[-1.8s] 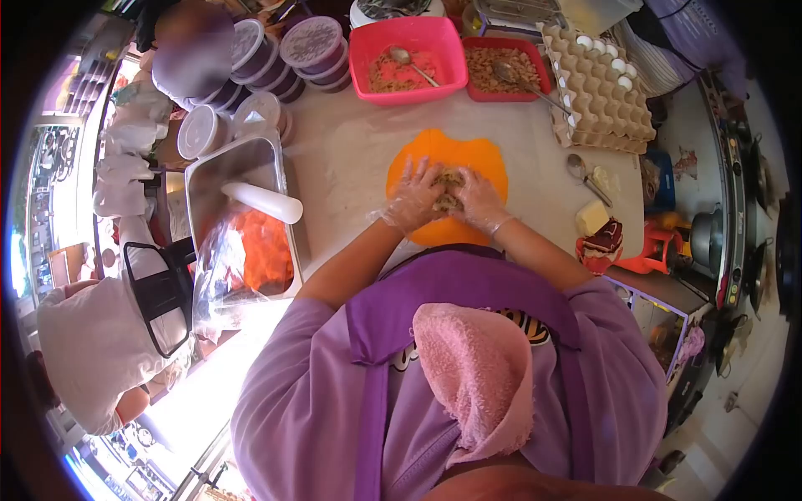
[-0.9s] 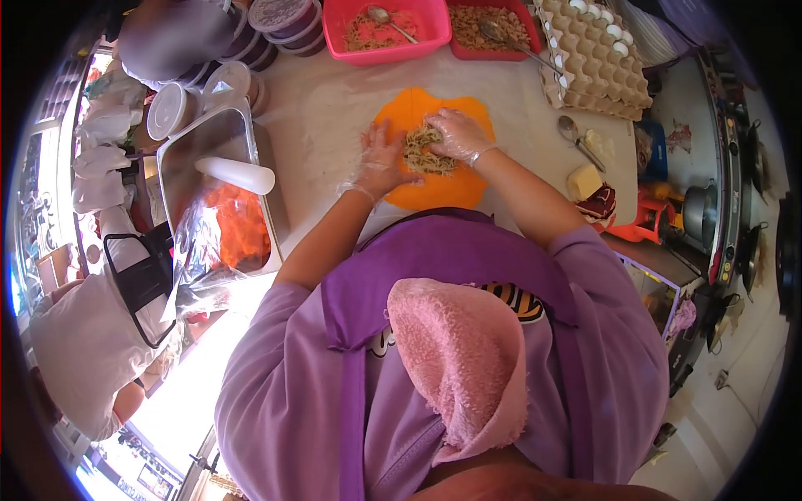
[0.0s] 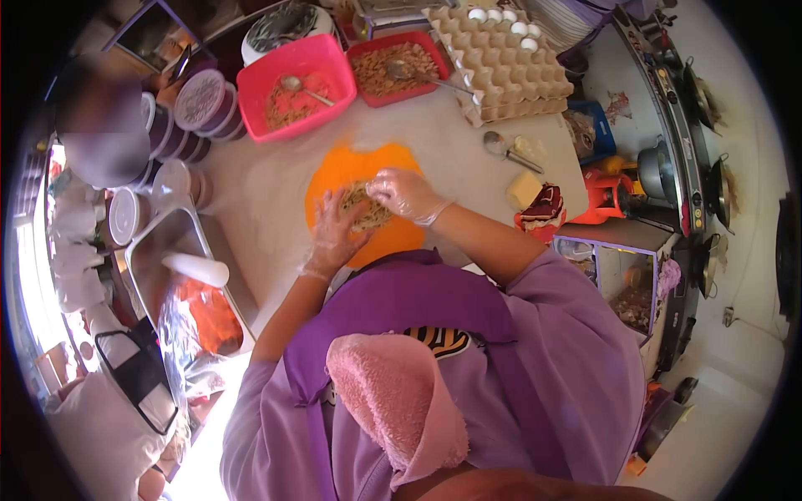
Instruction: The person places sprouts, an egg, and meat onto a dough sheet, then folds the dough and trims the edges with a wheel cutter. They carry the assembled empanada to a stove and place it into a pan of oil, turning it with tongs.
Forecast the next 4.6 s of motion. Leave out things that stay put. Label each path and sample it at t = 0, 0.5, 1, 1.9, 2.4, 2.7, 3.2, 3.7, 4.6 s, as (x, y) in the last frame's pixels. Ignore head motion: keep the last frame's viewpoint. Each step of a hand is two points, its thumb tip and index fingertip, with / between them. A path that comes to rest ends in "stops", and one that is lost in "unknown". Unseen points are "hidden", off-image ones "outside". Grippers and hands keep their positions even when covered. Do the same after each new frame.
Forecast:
white egg: (477, 15) (477, 15) (402, 43) (197, 206) (161, 257) (174, 257) (273, 226) (345, 191) (351, 179)
left hand: (368, 231)/(363, 205) (325, 223)/(315, 203) (298, 277)/(288, 262) (203, 279)/(224, 251) (207, 273)/(220, 249) (205, 277)/(220, 252) (272, 237)/(268, 213) (345, 196)/(338, 183) (354, 188)/(350, 172)
right hand: (380, 199)/(372, 193) (467, 35)/(468, 31) (447, 10)/(462, 2) (203, 214)/(192, 199) (165, 259)/(153, 255) (177, 260)/(170, 254) (274, 208)/(277, 206) (352, 192)/(342, 178) (356, 182)/(348, 168)

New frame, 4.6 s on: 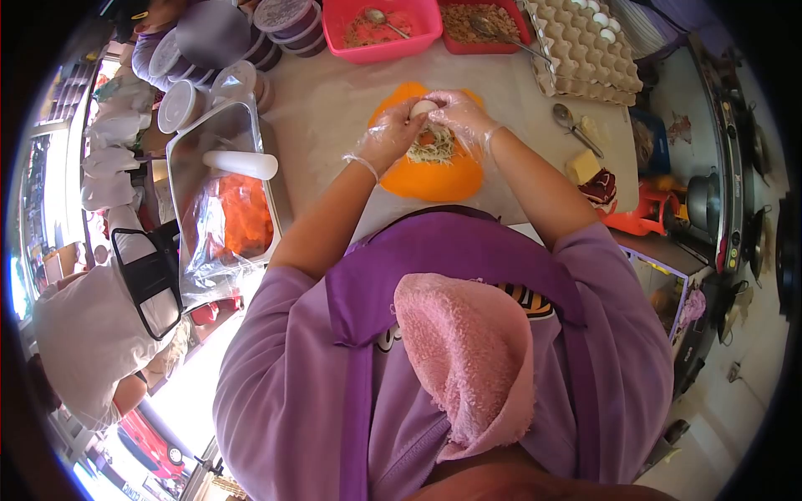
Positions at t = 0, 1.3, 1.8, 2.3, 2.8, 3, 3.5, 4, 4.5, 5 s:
white egg: (424, 110) (426, 129) (426, 127) (424, 126) (427, 125) (425, 125) (420, 125) (420, 122) (425, 128) (427, 126)
left hand: (425, 118)/(423, 104) (429, 141)/(426, 122) (431, 144)/(425, 121) (422, 129)/(417, 119) (427, 132)/(426, 115) (429, 134)/(425, 114) (417, 130)/(413, 121) (418, 132)/(413, 112) (420, 136)/(424, 118) (421, 135)/(430, 118)
right hand: (426, 115)/(420, 103) (422, 136)/(419, 121) (419, 132)/(419, 120) (428, 119)/(421, 115) (425, 133)/(418, 115) (426, 134)/(422, 117) (430, 127)/(421, 116) (433, 125)/(425, 114) (436, 126)/(430, 117) (437, 127)/(432, 118)

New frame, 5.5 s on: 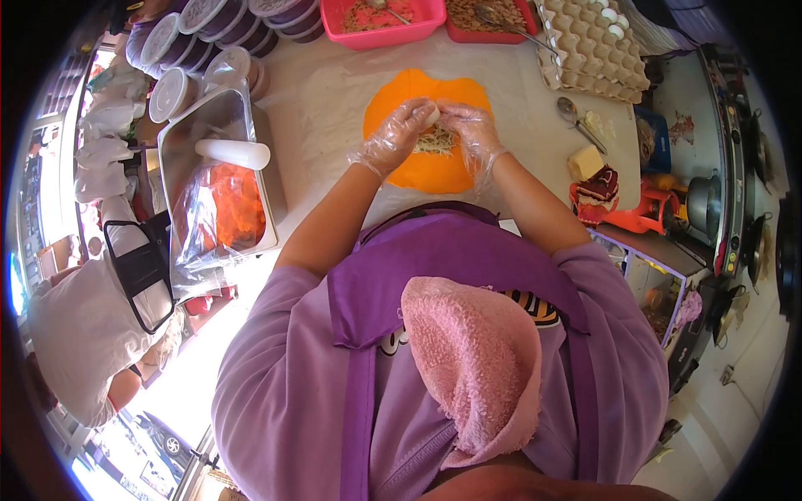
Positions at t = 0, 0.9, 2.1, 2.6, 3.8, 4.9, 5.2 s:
white egg: (431, 114) (431, 117) (419, 117) (422, 123) (335, 254) hidden hidden
left hand: (426, 130)/(434, 105) (422, 127)/(437, 109) (413, 113)/(422, 112) (415, 116)/(427, 119) (319, 251)/(337, 241) (403, 186)/(400, 184) (379, 222)/(379, 224)
right hand: (441, 118)/(437, 106) (441, 120)/(437, 108) (429, 121)/(413, 104) (431, 112)/(423, 105) (462, 109)/(454, 100) (456, 118)/(450, 102) (459, 116)/(454, 98)

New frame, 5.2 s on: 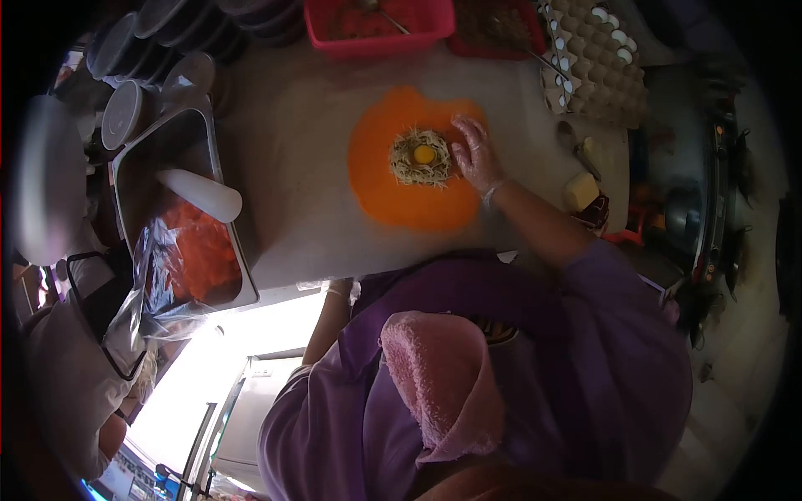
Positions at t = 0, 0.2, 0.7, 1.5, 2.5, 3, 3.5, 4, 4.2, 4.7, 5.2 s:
long metal spoon: (529, 51) (529, 51) (522, 39) (504, 28) (508, 12) (501, 30) (496, 34) (499, 14) (492, 31) (491, 39) (510, 27)
left hand: (359, 249)/(358, 250) (346, 290)/(345, 291) (366, 258)/(349, 249) (469, 75)/(472, 41) (463, 71)/(470, 44) (462, 68)/(471, 43) (457, 70)/(470, 42) (454, 69)/(472, 44) (459, 68)/(475, 39) (444, 80)/(452, 62) (455, 85)/(461, 71)
right hand: (457, 143)/(454, 122) (470, 127)/(465, 110) (530, 51)/(526, 42) (519, 30)/(513, 35) (523, 23)/(519, 27) (516, 38)/(510, 40) (512, 42)/(505, 44) (516, 24)/(508, 22) (509, 36)/(501, 37) (511, 50)/(504, 51) (527, 40)/(518, 40)

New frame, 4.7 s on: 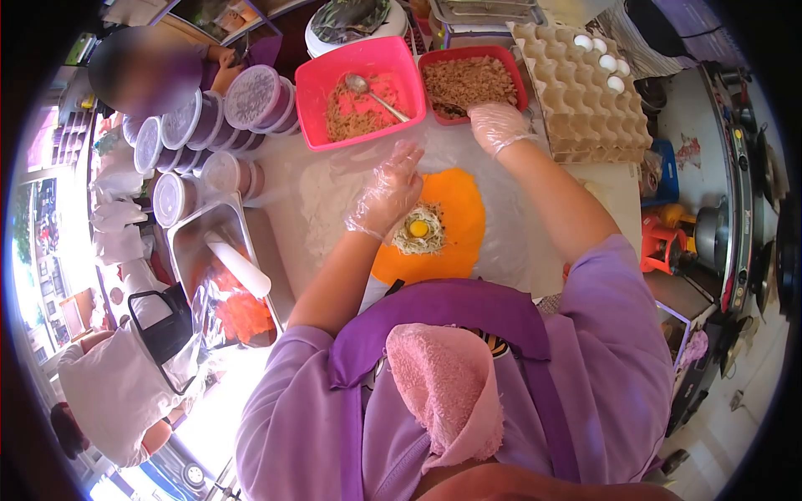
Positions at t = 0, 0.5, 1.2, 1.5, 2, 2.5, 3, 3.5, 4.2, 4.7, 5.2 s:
long metal spoon: (465, 111) (476, 99) (486, 105) (493, 106) (492, 87) (479, 101) (467, 109) (472, 91) (471, 109) (477, 101) (479, 86)
left hand: (415, 173)/(422, 152) (427, 174)/(433, 157) (428, 174)/(435, 157) (431, 177)/(436, 160) (441, 172)/(444, 142) (441, 155)/(446, 116) (435, 158)/(446, 119) stops
right hand: (485, 118)/(482, 118) (494, 110)/(488, 109) (502, 105)/(499, 106) (511, 107)/(506, 108) (509, 98)/(503, 99) (491, 103)/(490, 103) (482, 112)/(479, 113) (489, 98)/(482, 95) (483, 112)/(481, 112) (491, 107)/(485, 106) (496, 93)/(488, 87)

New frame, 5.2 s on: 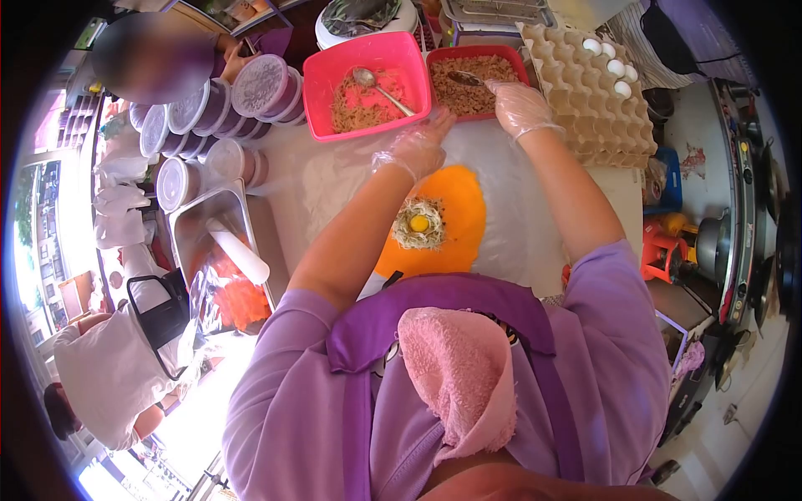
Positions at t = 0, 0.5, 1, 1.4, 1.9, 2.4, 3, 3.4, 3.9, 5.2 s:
long metal spoon: (485, 84) (488, 98) (484, 103) (485, 87) (479, 101) (479, 106) (485, 107) (496, 106) (482, 162) (442, 224)
spoonful of ground meat: hidden hidden hidden hidden hidden hidden (462, 97) (471, 91) (448, 150) (418, 232)
left hand: (435, 151)/(451, 116) (434, 150)/(451, 116) (436, 149)/(452, 114) (434, 148)/(453, 116) (432, 149)/(451, 116) (433, 151)/(452, 117) (439, 152)/(453, 118) (396, 204)/(398, 174) (361, 249)/(359, 225) (405, 238)/(402, 229)
right hand: (502, 91)/(494, 86) (500, 102)/(496, 102) (499, 108)/(494, 107) (501, 93)/(496, 90) (493, 111)/(489, 111) (488, 112)/(481, 112) (490, 115)/(478, 110) (503, 113)/(493, 107) (496, 168)/(485, 157) (464, 232)/(455, 222)

